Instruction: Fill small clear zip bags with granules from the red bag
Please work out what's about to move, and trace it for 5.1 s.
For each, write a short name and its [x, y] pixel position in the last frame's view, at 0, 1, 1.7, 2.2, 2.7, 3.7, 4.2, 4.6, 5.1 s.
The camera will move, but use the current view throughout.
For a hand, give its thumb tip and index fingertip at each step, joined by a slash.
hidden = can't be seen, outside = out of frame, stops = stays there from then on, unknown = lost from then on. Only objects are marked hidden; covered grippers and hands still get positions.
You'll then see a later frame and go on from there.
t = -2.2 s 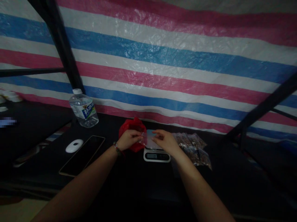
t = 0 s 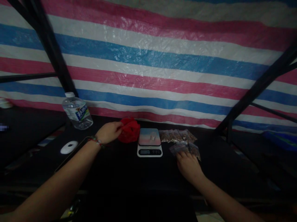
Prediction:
red plastic bag of granules: [129, 131] hidden [144, 137] [136, 139] [135, 141] stops
small clear zip bag: [179, 149] hidden hidden [182, 154] stops
small clear zip bag: [164, 136] [165, 130] [167, 122] [143, 126] [135, 136] [134, 137] [138, 138] [138, 135] [139, 132]
right hand: [179, 160]/[176, 158] [167, 135]/[166, 129] [168, 128]/[172, 121] [151, 127]/[147, 125] [144, 134]/[145, 131] [138, 141]/[135, 139] [145, 139]/[144, 142] [146, 135]/[147, 127] [147, 134]/[147, 129]

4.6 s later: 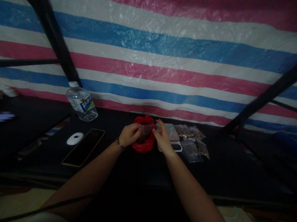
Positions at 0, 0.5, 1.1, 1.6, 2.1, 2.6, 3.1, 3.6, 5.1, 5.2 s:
left hand: [141, 130]/[142, 132] [141, 128]/[138, 120] [135, 124]/[137, 118] [144, 135]/[145, 130] [140, 128]/[141, 128] [141, 127]/[140, 126] [143, 132]/[144, 129] [142, 131]/[144, 129] [141, 130]/[142, 131] [141, 130]/[141, 132]
right hand: [154, 130]/[155, 122] [154, 129]/[155, 123] [153, 130]/[149, 126] [152, 131]/[147, 130] [156, 127]/[154, 126] [154, 128]/[152, 128] [156, 127]/[154, 130] [154, 128]/[154, 126] [151, 131]/[151, 128] [154, 128]/[154, 124]

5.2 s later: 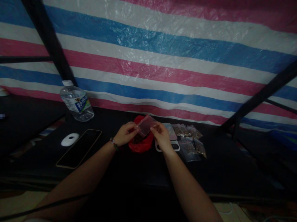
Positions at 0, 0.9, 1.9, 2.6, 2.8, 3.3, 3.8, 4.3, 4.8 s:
small clear zip bag: [146, 126] [187, 138] [188, 152] stops
small clear zip bag: [199, 147] hidden [197, 138] [142, 130] [141, 128] [141, 133] [141, 133] [142, 132] [141, 129]
left hand: [139, 130]/[139, 132] [140, 130]/[141, 126] [139, 130]/[140, 130] [138, 129]/[139, 129] [138, 125]/[137, 125] [143, 132]/[142, 133] [142, 132]/[141, 134] [138, 133]/[138, 136] [134, 129]/[138, 131]
right hand: [151, 128]/[151, 124] [189, 138]/[187, 135] [200, 135]/[201, 137] [145, 125]/[142, 125] [147, 126]/[145, 124] [139, 137]/[137, 130] [142, 133]/[139, 135] [148, 133]/[147, 136] [147, 131]/[148, 121]

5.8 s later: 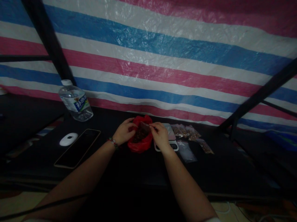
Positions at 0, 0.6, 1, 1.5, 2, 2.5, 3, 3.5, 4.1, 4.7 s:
small clear zip bag: [145, 128] [144, 126] [145, 122] [179, 131] [187, 151] stops
small clear zip bag: [206, 147] [206, 147] [206, 147] [206, 147] [206, 147] [206, 147] [203, 134] [139, 130] [140, 131] [143, 131]
left hand: [134, 130]/[138, 128] [132, 127]/[136, 125] [130, 125]/[134, 122] [131, 125]/[135, 122] [130, 126]/[134, 124] [130, 127]/[134, 126] [132, 124]/[135, 123] [137, 130]/[138, 129] [140, 134]/[140, 137] [143, 137]/[141, 140]
right hand: [151, 127]/[148, 126] [152, 127]/[149, 127] [153, 126]/[151, 126] [190, 132]/[192, 131] [194, 157]/[190, 155] [188, 147]/[187, 137] [204, 139]/[203, 130] [147, 133]/[139, 124] [140, 139]/[143, 135] [144, 138]/[145, 141]

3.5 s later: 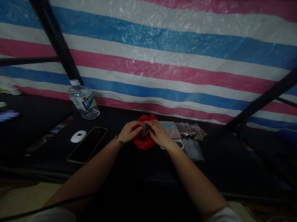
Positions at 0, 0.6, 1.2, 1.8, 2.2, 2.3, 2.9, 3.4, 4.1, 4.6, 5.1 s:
small clear zip bag: [145, 129] [146, 130] [149, 129] [149, 130] [149, 130] [148, 129] [152, 126] [153, 125] [148, 125] [149, 125] [150, 127]
left hand: [142, 128]/[143, 128] [145, 132]/[145, 135] [148, 135]/[146, 138] [143, 131]/[141, 134] [142, 128]/[143, 131] [141, 127]/[142, 129] [141, 125]/[141, 119] [136, 123]/[139, 120] [147, 134]/[146, 117] [146, 134]/[145, 117] [148, 135]/[146, 120]
right hand: [152, 131]/[144, 122] [146, 137]/[148, 134] [149, 136]/[150, 139] [155, 133]/[154, 135] [153, 133]/[152, 125] [153, 132]/[152, 127] [158, 127]/[158, 122] [159, 125]/[159, 121] [152, 130]/[154, 127] [157, 128]/[156, 129] [156, 128]/[155, 125]

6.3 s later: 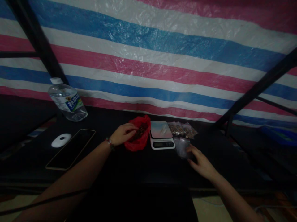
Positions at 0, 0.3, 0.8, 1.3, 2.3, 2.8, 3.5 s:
small clear zip bag: [185, 129] [185, 129] [187, 130] [167, 120] [138, 131] stops
left hand: [136, 132]/[139, 130] [136, 134]/[138, 134] [125, 122]/[128, 120] [128, 124]/[131, 120] [136, 131]/[135, 135] [139, 136]/[137, 139] [137, 137]/[135, 140]
right hand: [190, 158]/[188, 153] [190, 145]/[189, 141] [188, 134]/[191, 129] [164, 126]/[166, 116] [138, 137]/[140, 133] [138, 139]/[141, 141] [138, 139]/[140, 144]

